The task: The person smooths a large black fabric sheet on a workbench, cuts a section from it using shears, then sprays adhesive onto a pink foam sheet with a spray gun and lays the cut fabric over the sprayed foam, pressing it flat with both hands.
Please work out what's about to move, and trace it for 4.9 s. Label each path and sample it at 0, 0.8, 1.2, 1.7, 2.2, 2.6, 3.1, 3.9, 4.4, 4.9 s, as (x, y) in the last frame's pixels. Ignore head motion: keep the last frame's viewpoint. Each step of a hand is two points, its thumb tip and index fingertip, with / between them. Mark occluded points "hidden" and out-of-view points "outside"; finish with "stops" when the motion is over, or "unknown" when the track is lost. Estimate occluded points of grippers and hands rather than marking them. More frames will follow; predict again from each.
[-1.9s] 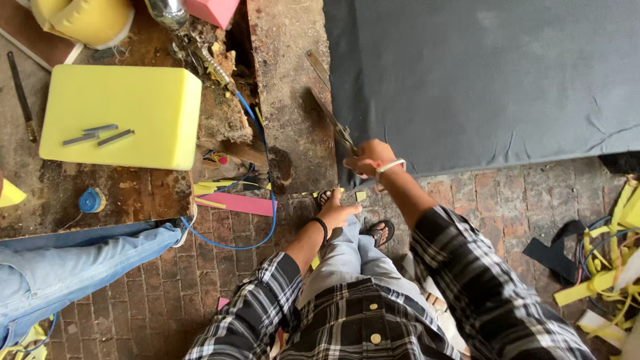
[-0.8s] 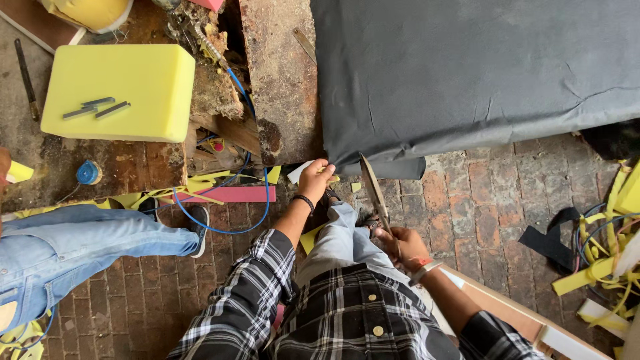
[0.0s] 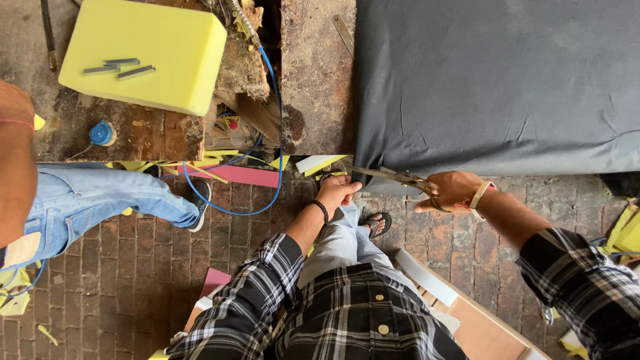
large metal shears: (402, 178) (388, 208) (381, 167) (386, 103) (387, 74) (387, 67) (384, 58) outside outside (462, 139)
narrow black fabric strip: hidden hidden hidden (363, 87) (367, 18) (366, 23) (365, 25) (362, 7) (362, 18) (363, 47)
left hand: (362, 183)/(358, 184) (368, 154)/(361, 164) (364, 160)/(360, 168) (356, 167)/(345, 174) (349, 89)/(337, 95) (377, 96)/(376, 45) (356, 106)/(370, 52) (353, 111)/(369, 55) (352, 111)/(369, 53) (360, 98)/(366, 81)
right hand: (415, 211)/(434, 197) (384, 239)/(383, 247) (371, 196)/(370, 208) (377, 122)/(377, 140) (377, 93)/(378, 113) (375, 91)/(377, 109) (373, 78)/(375, 101) outside (404, 19)/(399, 45) (458, 164)/(445, 183)

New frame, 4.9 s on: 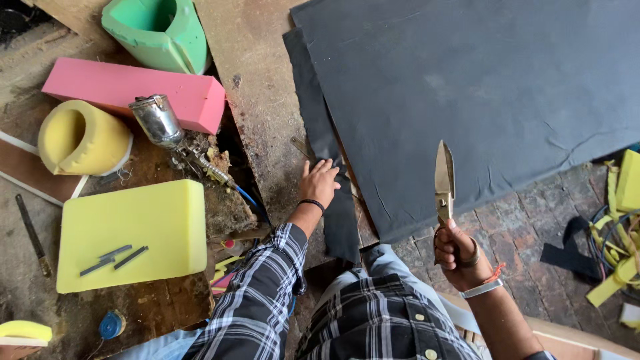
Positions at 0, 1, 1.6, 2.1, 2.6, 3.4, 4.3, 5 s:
large metal shears: (444, 197) outside outside outside outside outside outside outside
narrow black fabric strip: (324, 145) (564, 254) outside outside outside stops
left hand: (338, 184)/(338, 168) (610, 242)/(620, 239) outside outside (631, 139)/(630, 95) (617, 136)/(622, 93) (624, 135)/(629, 92) (619, 131)/(617, 93)
right hand: (452, 221)/(448, 241) outside/(619, 324) outside outside outside outside outside outside

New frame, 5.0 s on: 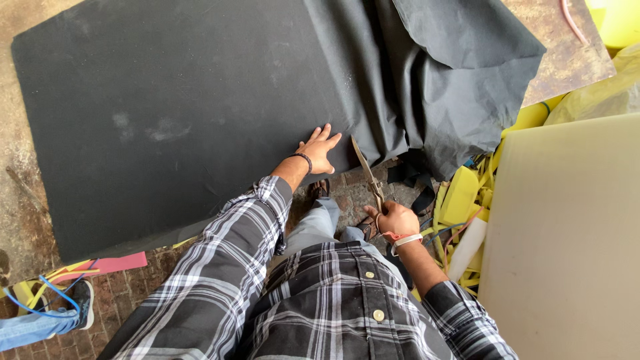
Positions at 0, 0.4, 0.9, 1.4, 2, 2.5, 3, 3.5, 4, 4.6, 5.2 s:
large metal shears: (372, 182) (368, 169) (363, 150) (336, 85) (307, 5) outside outside outside (458, 108) (406, 132) (394, 138)
large crumpled black fabric piece: (445, 75) (445, 75) (445, 75) (445, 75) (445, 75) (445, 75) (445, 75) (463, 70) (503, 94) (467, 49) (455, 54)
left hand: (331, 174)/(341, 133) (329, 162)/(337, 140) (360, 91)/(367, 80) (296, 94)/(267, 46) (297, 93)/(268, 47) (297, 92)/(270, 49) (298, 91)/(271, 48) (301, 90)/(273, 45) (303, 92)/(276, 47) (319, 152)/(311, 146) (367, 160)/(366, 173)
right hand: (364, 208)/(383, 214) (360, 195)/(379, 203) (352, 172)/(371, 182) (329, 110)/(347, 121) (299, 27)/(320, 42) outside/(305, 9) outside (376, 21)/(393, 36) (438, 134)/(448, 156) (427, 153)/(442, 148) (425, 142)/(439, 133)

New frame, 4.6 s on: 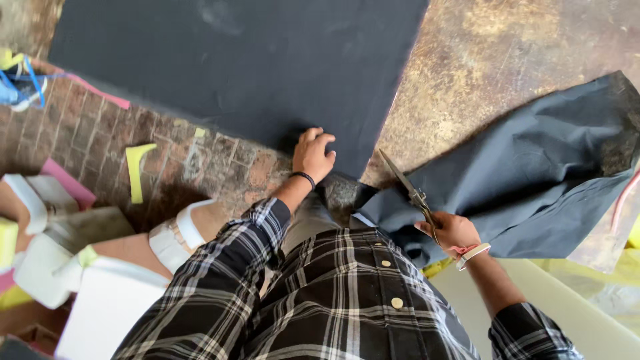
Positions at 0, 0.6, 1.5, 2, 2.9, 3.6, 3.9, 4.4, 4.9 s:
large metal shears: (415, 195) (401, 193) (331, 159) (305, 153) (270, 141) (199, 117) (206, 119) (205, 118) (141, 96)
large crumpled black fabric piece: (520, 175) (508, 172) (488, 166) (478, 158) (451, 147) (276, 178) (287, 182) (271, 160) (212, 135)
left hand: (333, 152)/(331, 142) (366, 189)/(356, 198) (367, 201)/(360, 209) (328, 178)/(327, 184) (288, 166)/(285, 165) (266, 190)/(268, 191) (192, 120)/(196, 124) (191, 119)/(194, 121) (183, 137)/(185, 139)
right hand: (416, 226)/(431, 230) (421, 218)/(438, 219) (344, 175)/(361, 179) (318, 171)/(333, 175) (283, 158)/(301, 161) (210, 133)/(227, 138) (216, 133)/(233, 139) (216, 134)/(235, 141) (150, 108)/(173, 114)

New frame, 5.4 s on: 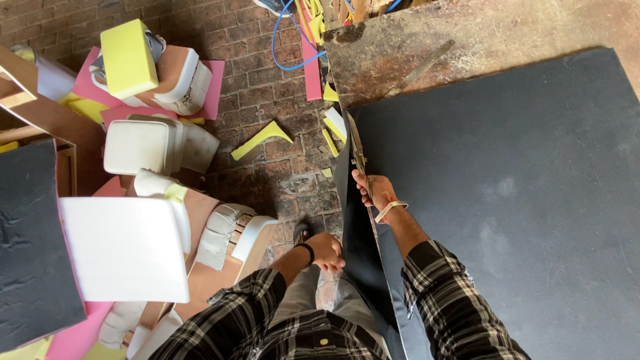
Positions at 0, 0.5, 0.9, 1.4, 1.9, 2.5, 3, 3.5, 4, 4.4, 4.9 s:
large metal shears: (359, 158) (356, 172) (399, 285) outside outside outside outside outside stops
black fabric-covered foam sheet: (510, 210) (510, 210) (510, 210) (510, 210) (510, 210) (510, 210) (521, 285) (539, 301) (532, 302) (547, 331) (568, 358)
large crumpled black fabric piece: (365, 255) outside stops
left hand: (343, 263)/(340, 263) (334, 231)/(336, 232) (385, 242)/(396, 236) (351, 272)/(392, 262) (370, 327)/(389, 315) outside outside outside outside (438, 355)/(425, 330) outside/(455, 355)
right hand: (354, 170)/(361, 190) (353, 206)/(353, 225) (376, 292)/(364, 304) outside outside outside outside outside outside outside outside

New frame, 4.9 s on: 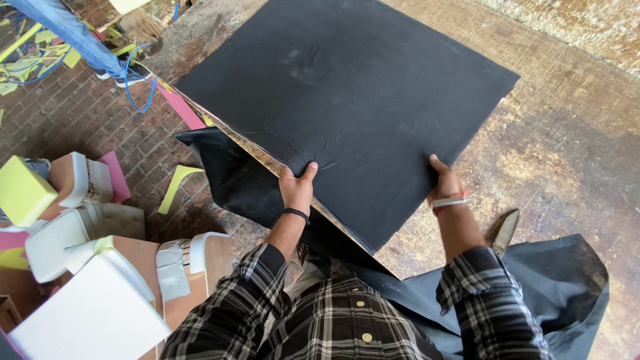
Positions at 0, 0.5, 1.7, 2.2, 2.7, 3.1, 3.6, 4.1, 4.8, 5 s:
large metal shears: (505, 232) (505, 232) (505, 232) (505, 232) (505, 232) (505, 232) (505, 232) (505, 232) (476, 289) (427, 308)
black fabric-covered foam sheet: (350, 110) (355, 131) (427, 205) (449, 227) (390, 153) (342, 135) (318, 120) (312, 122) (311, 160) (314, 164)
left hand: (314, 164)/(305, 162) (305, 199)/(295, 191) (270, 83)/(326, 82) (319, 206)/(329, 194) (239, 129)/(249, 122) (282, 185)/(277, 179) (275, 195)/(274, 184) (335, 245)/(333, 249) (363, 270)/(361, 277) (362, 270)/(361, 276)
right hand: (430, 156)/(426, 160) (416, 198)/(422, 191) (384, 252)/(390, 256) (396, 296)/(392, 295) (363, 237)/(366, 239) (307, 225)/(302, 227) (363, 277)/(358, 275) (461, 290)/(474, 287) (460, 302)/(462, 314) (439, 339)/(447, 349)

